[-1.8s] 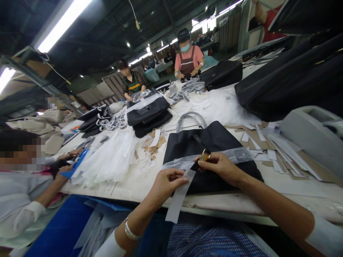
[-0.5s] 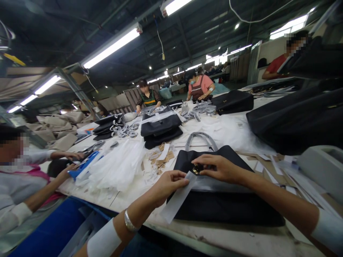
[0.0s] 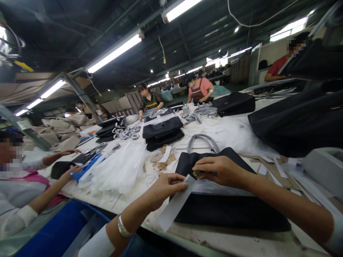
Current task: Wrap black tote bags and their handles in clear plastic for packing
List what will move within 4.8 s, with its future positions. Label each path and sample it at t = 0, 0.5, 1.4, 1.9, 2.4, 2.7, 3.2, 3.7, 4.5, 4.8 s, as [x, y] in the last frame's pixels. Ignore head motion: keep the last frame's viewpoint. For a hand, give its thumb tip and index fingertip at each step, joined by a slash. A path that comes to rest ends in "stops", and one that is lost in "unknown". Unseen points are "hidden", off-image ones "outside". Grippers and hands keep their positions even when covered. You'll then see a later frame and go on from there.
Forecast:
short clear plastic sleeve: [176, 203] [180, 197] [186, 183] [187, 185] [186, 186] [182, 188] [183, 189] [188, 190] [198, 181] [195, 170]
left hand: [189, 184]/[189, 184] [194, 183]/[193, 180] [193, 181]/[190, 179] [195, 179]/[192, 176] [196, 175]/[192, 176] [196, 173]/[193, 174] [199, 173]/[196, 174] [200, 169]/[195, 173] [202, 159]/[201, 161] [195, 186]/[189, 171]
right hand: [201, 176]/[192, 171] [200, 178]/[190, 173] [201, 172]/[192, 170] [201, 173]/[190, 168] [202, 170]/[195, 169] [202, 170]/[192, 163] [201, 172]/[189, 166] [204, 164]/[197, 164] [203, 165]/[199, 163] [205, 158]/[204, 159]

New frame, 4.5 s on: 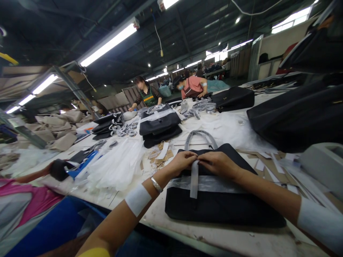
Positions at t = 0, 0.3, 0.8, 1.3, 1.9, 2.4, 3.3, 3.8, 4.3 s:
short clear plastic sleeve: [195, 178] [192, 168] [195, 160] [196, 143] [199, 143] [196, 147] [194, 145] [199, 150] [199, 150]
left hand: [199, 156]/[198, 158] [191, 184]/[186, 169] [190, 181]/[189, 166] [182, 133]/[182, 128] [187, 115]/[187, 112] [183, 121]/[182, 116] [170, 128]/[170, 127] [207, 188]/[210, 171] [226, 182]/[238, 176]
right hand: [200, 162]/[197, 160] [202, 155]/[201, 156] [201, 151]/[202, 152] [205, 151]/[201, 147] [196, 148]/[196, 149] [208, 148]/[204, 146] [234, 188]/[220, 181] [239, 177]/[224, 169] [264, 190]/[258, 172]

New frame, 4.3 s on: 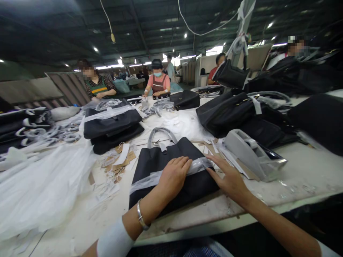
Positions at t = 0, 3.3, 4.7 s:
black tote bag: [173, 175] [173, 175] [162, 163]
short clear plastic sleeve: [162, 146] [162, 146] [155, 141]
long clear plastic strip: [180, 172] [179, 157] [200, 145]
left hand: [186, 169]/[194, 162] [56, 187]/[59, 180] [151, 186]/[161, 168]
right hand: [210, 168]/[206, 156] [208, 153]/[206, 151] [188, 150]/[188, 145]

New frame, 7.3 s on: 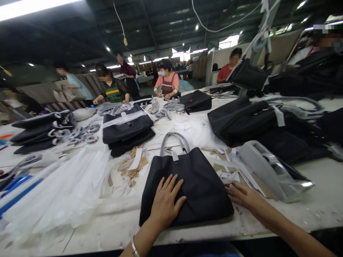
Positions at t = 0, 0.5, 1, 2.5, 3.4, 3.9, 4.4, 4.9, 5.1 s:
black tote bag: [185, 186] [185, 186] [185, 186] [176, 171] [178, 179] [177, 181] [179, 180] [174, 180] [176, 183]
short clear plastic sleeve: [175, 156] [175, 156] [175, 156] [167, 149] [166, 149] [161, 150] [163, 150] [167, 147] [169, 149]
long clear plastic strip: [229, 178] [222, 172] [231, 137] [238, 118] stops
left hand: [183, 197]/[183, 180] [224, 180]/[219, 173] [219, 167]/[215, 165] [142, 203]/[136, 186] [141, 205]/[139, 191] [125, 197]/[134, 187] [136, 193]/[144, 190] [136, 202]/[139, 192] [138, 200]/[136, 197]
right hand: [228, 182]/[221, 179] [224, 175]/[221, 179] [258, 121]/[257, 125] [219, 178]/[217, 173] [214, 184]/[209, 168] unknown

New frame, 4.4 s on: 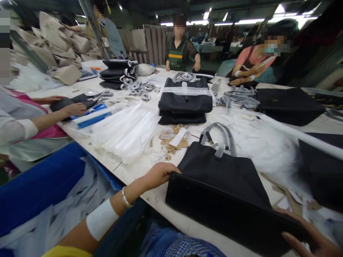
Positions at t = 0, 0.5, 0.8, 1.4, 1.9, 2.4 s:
black tote bag: [228, 196] [215, 187] [214, 191] [216, 192] [215, 202] [214, 197]
short clear plastic sleeve: [220, 150] [227, 149] [226, 152] [226, 154] [224, 159] [226, 159]
left hand: [175, 174]/[183, 176] [174, 183]/[175, 172] [173, 180]/[169, 173] [179, 177]/[175, 173] [180, 174]/[174, 167] [206, 200]/[216, 188]

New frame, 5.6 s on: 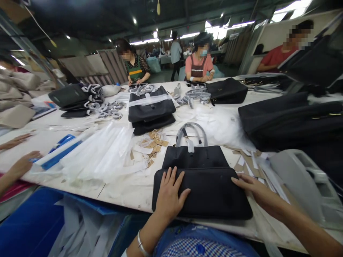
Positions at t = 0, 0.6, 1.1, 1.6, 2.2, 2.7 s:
black tote bag: [198, 180] [200, 175] [188, 169] [201, 173] stops
short clear plastic sleeve: [191, 146] [184, 138] hidden hidden hidden hidden
long clear plastic strip: hidden hidden [211, 155] [170, 171] [167, 180] [126, 163]

